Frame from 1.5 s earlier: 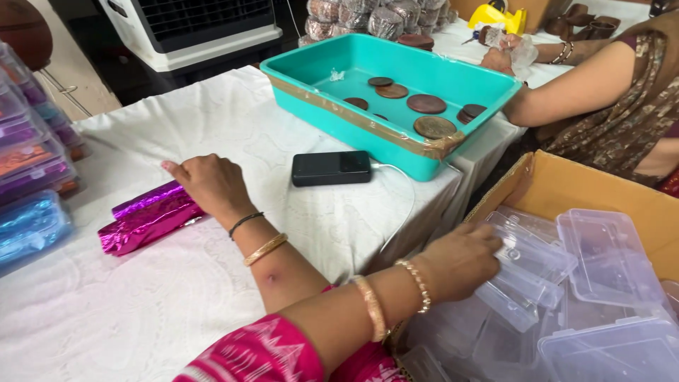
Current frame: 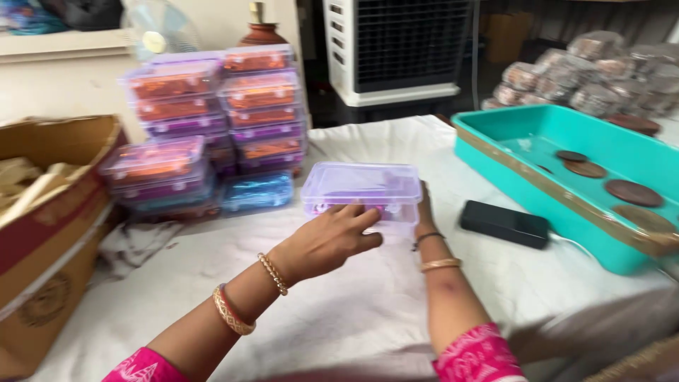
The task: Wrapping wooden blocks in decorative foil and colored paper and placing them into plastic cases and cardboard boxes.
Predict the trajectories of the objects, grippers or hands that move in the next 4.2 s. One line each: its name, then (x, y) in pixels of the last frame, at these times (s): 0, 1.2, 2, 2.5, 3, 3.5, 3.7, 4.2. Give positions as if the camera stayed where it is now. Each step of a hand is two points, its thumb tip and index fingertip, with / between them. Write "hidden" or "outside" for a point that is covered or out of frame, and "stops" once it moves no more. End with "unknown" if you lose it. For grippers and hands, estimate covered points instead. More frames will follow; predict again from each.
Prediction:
clear lilac hinged plastic case: (363, 196) (323, 226) (323, 226) (323, 222) (337, 210) (346, 199) (339, 200) (335, 201)
white wiping cloth: (138, 246) hidden (417, 195) (412, 186) (409, 179) (405, 172) (350, 184) (369, 184)
left hand: (360, 245)/(378, 241) (200, 207)/(197, 198) (349, 249)/(351, 190) (301, 266)/(312, 204) (319, 240)/(323, 194) (335, 226)/(330, 180) (335, 226)/(325, 174) (336, 228)/(317, 169)
right hand: (391, 173)/(394, 195) (393, 182)/(390, 185) (427, 161)/(422, 160) (368, 220)/(362, 202) (390, 205)/(380, 183) (402, 169)/(406, 153) (343, 195)/(355, 172) (352, 192)/(363, 171)

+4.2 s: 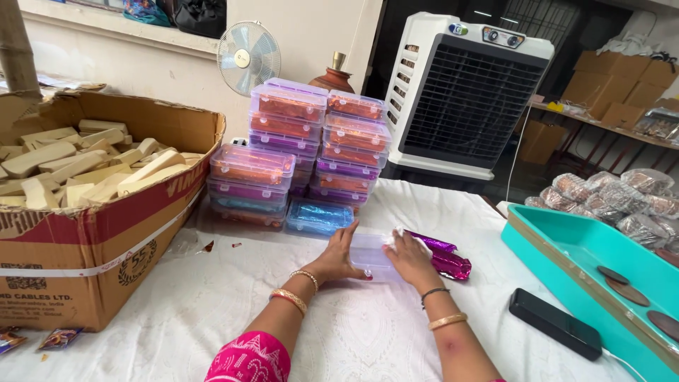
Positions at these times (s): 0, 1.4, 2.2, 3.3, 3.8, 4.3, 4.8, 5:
clear lilac hinged plastic case: (377, 255) (377, 245) (380, 251) (377, 242) (374, 241) (374, 242) (367, 229) (379, 217)
white wiping cloth: (408, 244) (373, 219) (398, 222) (399, 270) (383, 249) (391, 269) (424, 235) (392, 227)
left hand: (368, 281)/(357, 220) (344, 231)/(338, 223) (350, 237)/(352, 222) (344, 241)/(347, 226) (349, 240)/(347, 226) (347, 241)/(345, 227) (336, 235)/(343, 225) (346, 232)/(353, 220)
right hand: (385, 248)/(394, 230) (364, 239)/(370, 214) (387, 234)/(399, 218) (389, 261)/(400, 267) (376, 258)/(383, 249) (383, 261)/(390, 262) (439, 208)/(431, 222) (432, 209)/(403, 205)

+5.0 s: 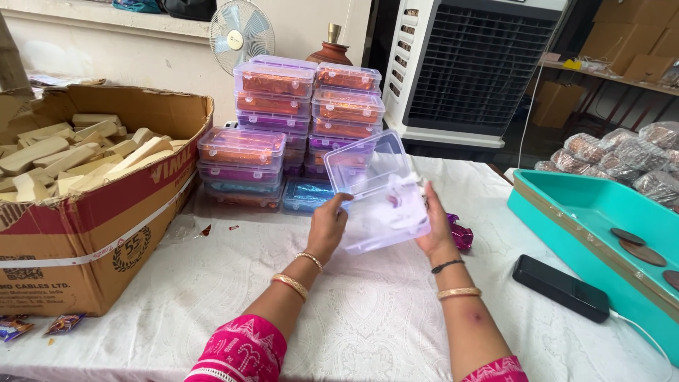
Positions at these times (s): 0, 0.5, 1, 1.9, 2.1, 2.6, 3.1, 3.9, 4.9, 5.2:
clear lilac hinged plastic case: (377, 194) (378, 184) (367, 197) (376, 241) (378, 246) (370, 233) (374, 241) stops
white wiping cloth: (390, 204) (377, 200) (399, 227) (394, 202) (372, 209) (288, 194) (221, 224) stops
left hand: (344, 212)/(351, 199) (346, 210)/(352, 188) (331, 210)/(340, 192) (377, 217)/(375, 193) (366, 213)/(373, 196) (259, 169)/(259, 165) (282, 182)/(285, 173) (395, 231)/(403, 222) (432, 231)/(433, 230) (434, 231)/(440, 225)
right hand: (431, 183)/(402, 181) (415, 195)/(383, 190) (407, 192)/(405, 199) (400, 195)/(396, 192) (384, 205)/(385, 188) (401, 195)/(395, 195) (436, 222)/(440, 218) (460, 221)/(460, 219) (460, 213)/(463, 214) (461, 213)/(463, 214)

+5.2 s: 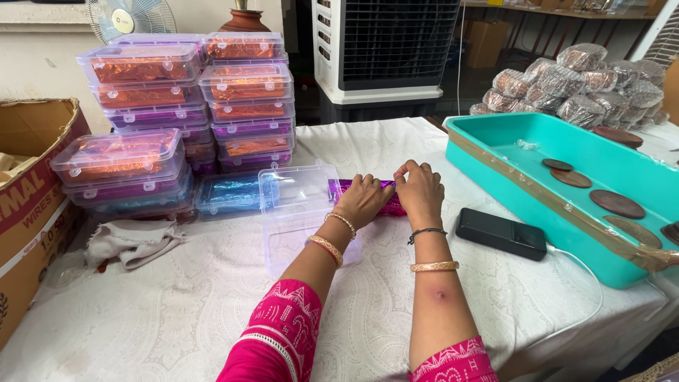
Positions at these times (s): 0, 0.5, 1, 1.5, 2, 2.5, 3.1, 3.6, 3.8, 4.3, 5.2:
clear lilac hinged plastic case: (304, 219) (304, 219) (304, 219) (304, 219) (304, 219) (304, 219) (304, 219) (308, 225) (319, 220) stops
magenta foil-wrapped block: (384, 205) (384, 201) (396, 179) (296, 202) (209, 257) (202, 264) (217, 257) (191, 238) (197, 240) (197, 255) (187, 257)
left hand: (376, 199)/(380, 192) (381, 213)/(387, 188) (387, 194)/(376, 172) (311, 197)/(296, 181) (274, 236)/(262, 223) (275, 244)/(272, 231) (269, 246)/(272, 221) (221, 233)/(228, 211) (220, 236)/(224, 213) (230, 252)/(234, 228) (238, 245)/(236, 225)
right hand: (397, 176)/(400, 176) (412, 153)/(413, 156) (428, 145)/(426, 149) (338, 183)/(342, 166) (286, 248)/(286, 229) (291, 247)/(293, 233) (288, 249)/(291, 229) (330, 272)/(329, 243) (352, 261)/(352, 238) (293, 236)/(304, 215) (260, 264)/(262, 257)

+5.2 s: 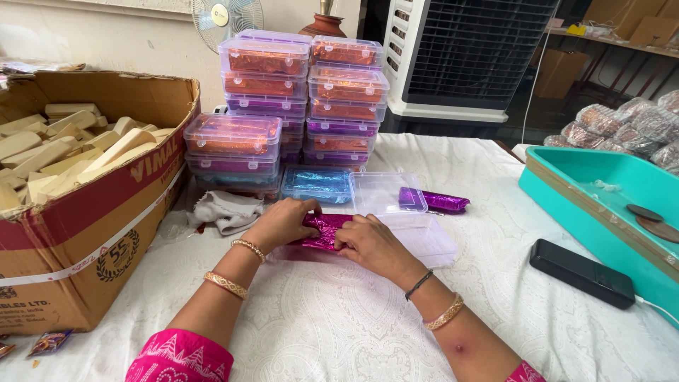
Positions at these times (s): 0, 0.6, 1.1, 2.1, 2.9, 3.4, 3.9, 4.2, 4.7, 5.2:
magenta foil-wrapped block: (326, 232) (321, 233) (322, 233) (322, 234) (319, 240) (320, 235) (404, 223) (412, 232) (405, 232) (397, 234)
left hand: (317, 233)/(317, 214) (319, 235)/(317, 215) (310, 233)/(316, 216) (311, 223)/(311, 218) (312, 245)/(315, 229) (309, 242)/(312, 222) (392, 234)/(391, 216) (402, 244)/(405, 228) (389, 245)/(393, 223) (382, 210)/(373, 207)
right hand: (339, 254)/(342, 248) (341, 238)/(347, 232) (341, 230)/(346, 228) (342, 227)/(341, 222) (341, 244)/(336, 228) (352, 232)/(353, 223) (442, 198)/(449, 216) (438, 207)/(441, 224) (428, 218)/(434, 228) (429, 227)/(431, 226)

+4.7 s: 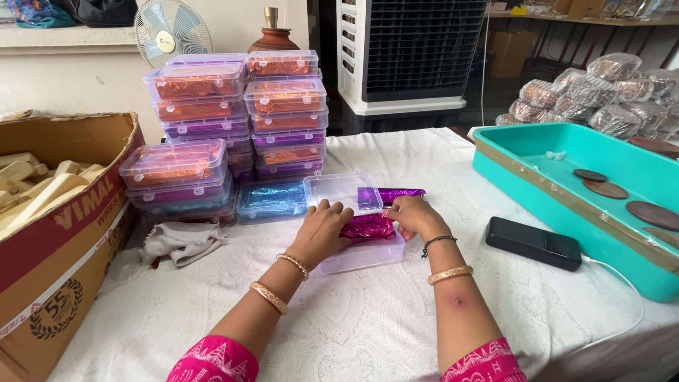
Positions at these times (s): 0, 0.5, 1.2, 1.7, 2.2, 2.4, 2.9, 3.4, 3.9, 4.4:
clear lilac hinged plastic case: (353, 225) (354, 222) (343, 221) (339, 220) (343, 223) (345, 226) (344, 225) (350, 224) stops
purple foil-wrapped block: (390, 196) (390, 196) (381, 197) (377, 194) (407, 185) (403, 187) (354, 241) (356, 244) (364, 246) (364, 246)
left hand: (346, 244)/(347, 222) (332, 211)/(325, 209) (330, 216)/(323, 211) (323, 213)/(319, 209) (319, 211)/(314, 207) (319, 208)/(313, 207) (330, 211)/(324, 212) (340, 229)/(335, 226) (341, 228)/(336, 225) (333, 241)/(341, 228)
right hand: (384, 211)/(393, 219) (385, 220)/(388, 219) (390, 210)/(392, 181) (386, 210)/(380, 188) (412, 197)/(414, 181) (408, 191)/(410, 174) (366, 253)/(353, 232) (368, 260)/(352, 234) (377, 229)/(371, 229) (387, 229)/(383, 222)

